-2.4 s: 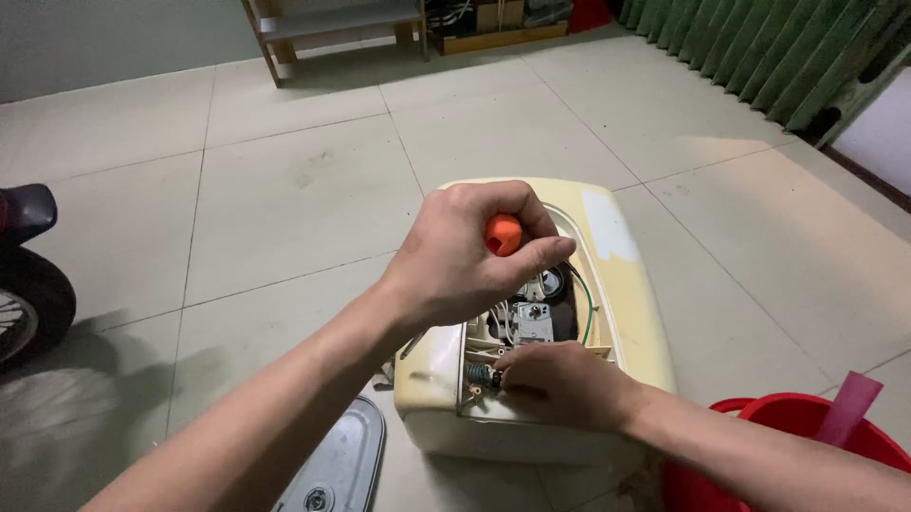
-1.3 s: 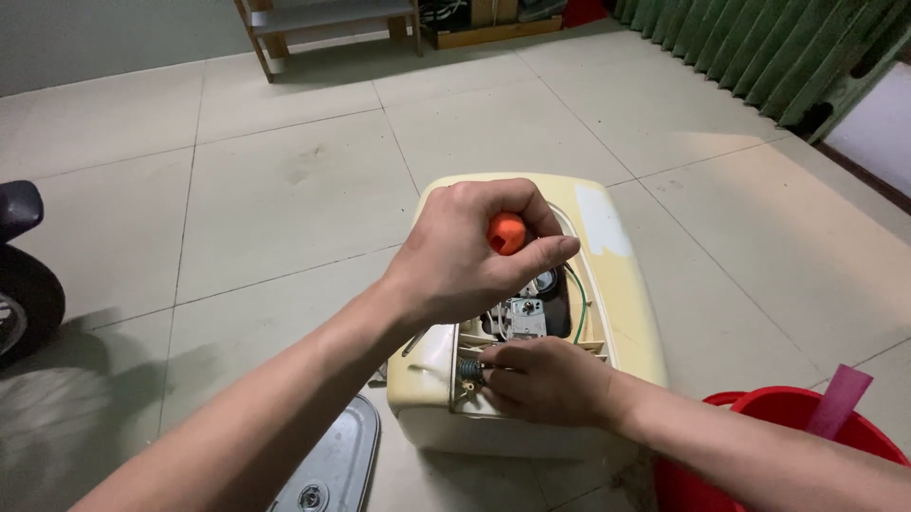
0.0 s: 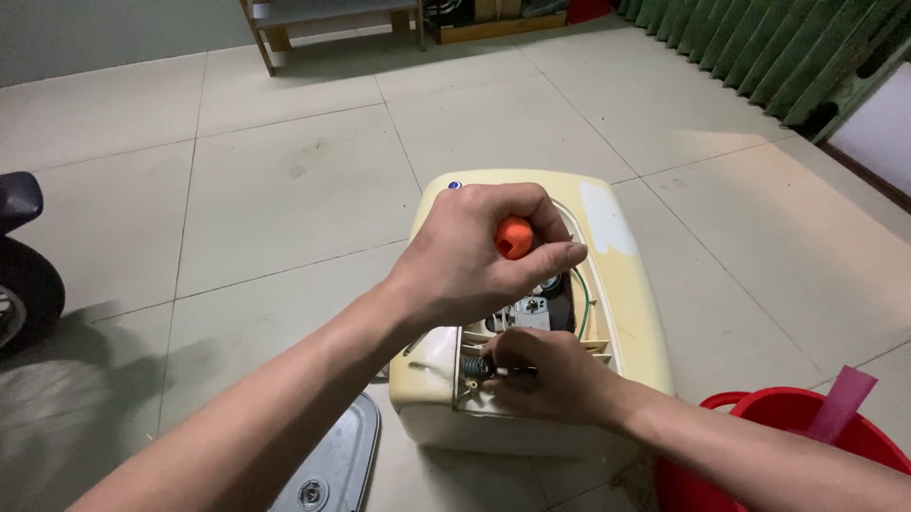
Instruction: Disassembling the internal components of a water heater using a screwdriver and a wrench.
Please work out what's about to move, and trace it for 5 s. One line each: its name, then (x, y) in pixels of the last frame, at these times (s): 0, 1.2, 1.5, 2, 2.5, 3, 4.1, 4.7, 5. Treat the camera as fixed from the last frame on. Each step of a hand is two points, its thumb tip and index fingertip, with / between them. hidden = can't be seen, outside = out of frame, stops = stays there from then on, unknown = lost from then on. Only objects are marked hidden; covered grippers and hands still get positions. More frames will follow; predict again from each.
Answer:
orange and black screwdriver: (514, 239) (514, 243) (513, 243) (531, 241) (534, 239) (544, 259) (554, 277) (554, 295) (551, 287)
left hand: (574, 255)/(549, 258) (574, 261)/(552, 262) (575, 260)/(550, 263) (605, 251)/(579, 250) (608, 233)/(583, 243) (619, 260)/(596, 264) (624, 270)/(602, 272) (603, 311)/(617, 267) (611, 309)/(618, 264)
right hand: (494, 390)/(485, 359) (492, 392)/(489, 378) (494, 393)/(485, 375) (494, 404)/(482, 377) (496, 414)/(486, 394) (495, 402)/(500, 399) (486, 391)/(490, 379) (489, 378)/(497, 350) (489, 375)/(490, 356)

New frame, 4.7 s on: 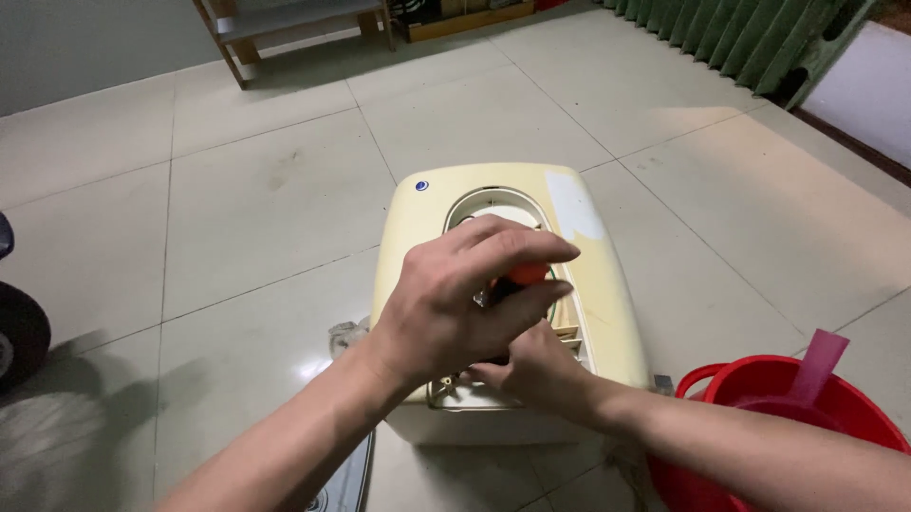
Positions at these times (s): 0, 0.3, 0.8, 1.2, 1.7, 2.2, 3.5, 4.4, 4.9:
orange and black screwdriver: (510, 286) (507, 279) (500, 276) (492, 274) (493, 274) (534, 335) (510, 318) (480, 273) (487, 274)
left hand: (559, 297)/(566, 254) (565, 296)/(569, 250) (543, 272)/(557, 242) (523, 262)/(542, 231) (519, 272)/(538, 235) (564, 353)/(609, 311) (516, 354)/(563, 289) (492, 297)/(526, 223) (506, 304)/(534, 228)
right hand: (470, 373)/(476, 345) (470, 370)/(470, 351) (468, 375)/(461, 360) (476, 380)/(464, 363) (474, 383)/(458, 359) (508, 330)/(453, 341) (477, 379)/(470, 369) (475, 386)/(470, 333) (471, 387)/(477, 338)

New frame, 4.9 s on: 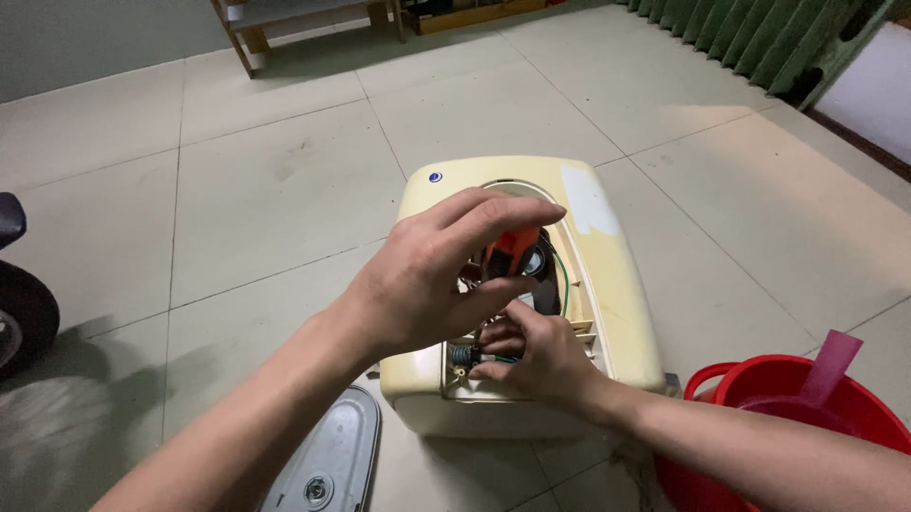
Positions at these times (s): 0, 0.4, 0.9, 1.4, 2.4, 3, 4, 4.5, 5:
orange and black screwdriver: (503, 262) (503, 262) (506, 259) (514, 263) (486, 260) (485, 263) (530, 267) (528, 269) (518, 255)
left hand: (520, 293)/(553, 215) (517, 295)/(555, 212) (523, 288)/(559, 207) (526, 296)/(566, 222) (501, 291)/(539, 212) (500, 291)/(535, 214) (538, 297)/(588, 228) (538, 302)/(582, 235) (558, 251)/(570, 196)
right hand: (480, 377)/(487, 329) (478, 382)/(484, 338) (472, 373)/(478, 343) (476, 369)/(481, 343) (484, 360)/(479, 346) (484, 356)/(487, 347) (488, 378)/(488, 337) (486, 368)/(484, 362) (489, 364)/(478, 305)

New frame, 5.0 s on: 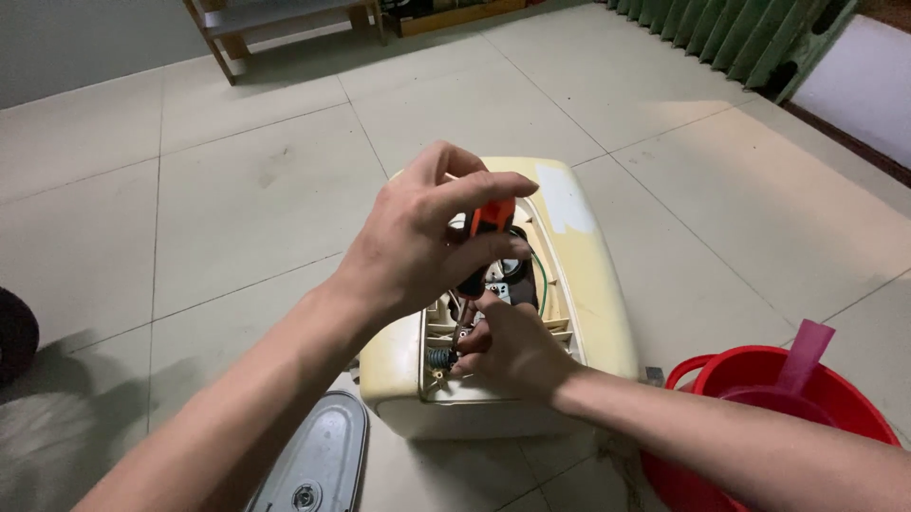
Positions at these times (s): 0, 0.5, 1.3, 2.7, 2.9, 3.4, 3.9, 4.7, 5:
orange and black screwdriver: (481, 256) (476, 260) (471, 250) (454, 252) (455, 250) (464, 257) (472, 259) (475, 250) (465, 252)
left hand: (522, 251)/(530, 196) (521, 237)/(527, 204) (484, 216)/(506, 183) (478, 215)/(482, 174) (465, 210)/(481, 176) (476, 221)/(495, 171) (493, 228)/(507, 176) (508, 244)/(518, 186) (501, 247)/(513, 192)
right hand: (464, 365)/(453, 307) (468, 321)/(455, 314) (474, 272)/(459, 233) (452, 274)/(459, 215) (454, 287)/(447, 225) (460, 292)/(457, 222) (455, 293)/(457, 234) (466, 303)/(465, 272) (463, 345)/(478, 319)

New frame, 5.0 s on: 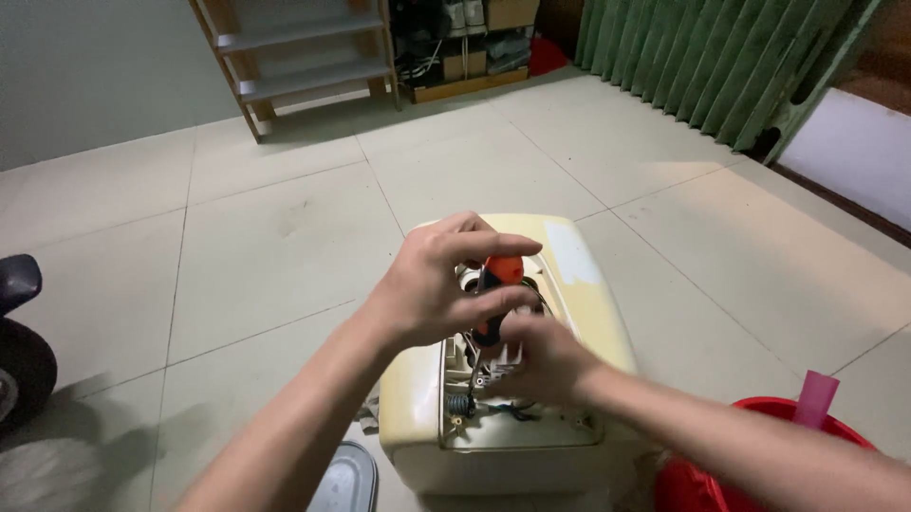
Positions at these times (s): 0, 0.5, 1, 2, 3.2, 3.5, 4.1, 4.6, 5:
orange and black screwdriver: (492, 306) (494, 303) (499, 286) (502, 276) (494, 327) (524, 286) stops
left hand: (525, 302)/(535, 253) (519, 290)/(539, 253) (540, 283)/(529, 270) (566, 257)/(521, 272) (567, 250)/(568, 275) (571, 257)/(561, 253) (547, 290)/(551, 246) (528, 298)/(519, 271) (531, 303)/(519, 268)
right hand: (484, 395)/(498, 369) (484, 399)/(481, 385) (498, 335)/(482, 325) (481, 335)/(498, 329) (486, 355)/(490, 307) (488, 353)/(487, 318) (489, 350)/(492, 320) (486, 353)/(499, 351) (494, 356)/(493, 349)

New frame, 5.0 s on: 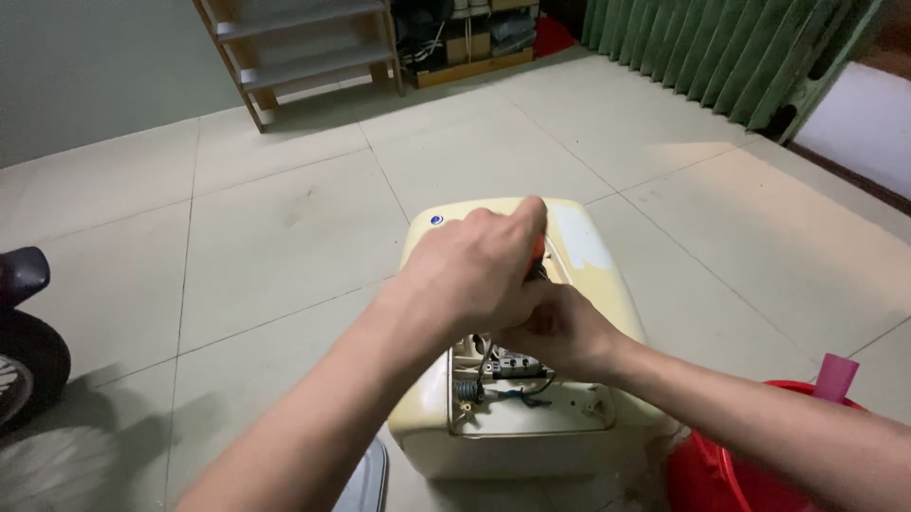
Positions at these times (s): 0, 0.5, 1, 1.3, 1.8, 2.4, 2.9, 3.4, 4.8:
orange and black screwdriver: (532, 269) (527, 275) (520, 282) (501, 231) (517, 271) (531, 285) (548, 293) (560, 296) (520, 303)
left hand: (539, 283)/(526, 248) (547, 284)/(536, 241) (536, 291)/(549, 248) (517, 211)/(516, 159) (529, 248)/(535, 212) (539, 274)/(545, 248) (551, 290)/(554, 270) (562, 290)/(567, 271) (559, 287)/(563, 252)
right hand: (501, 338)/(499, 332) (509, 335)/(496, 316) (485, 355)/(503, 328) (496, 421)/(483, 393) (488, 407)/(489, 399) (487, 406)/(483, 393) (492, 404)/(477, 399) (493, 404)/(487, 396) (536, 329)/(507, 292)

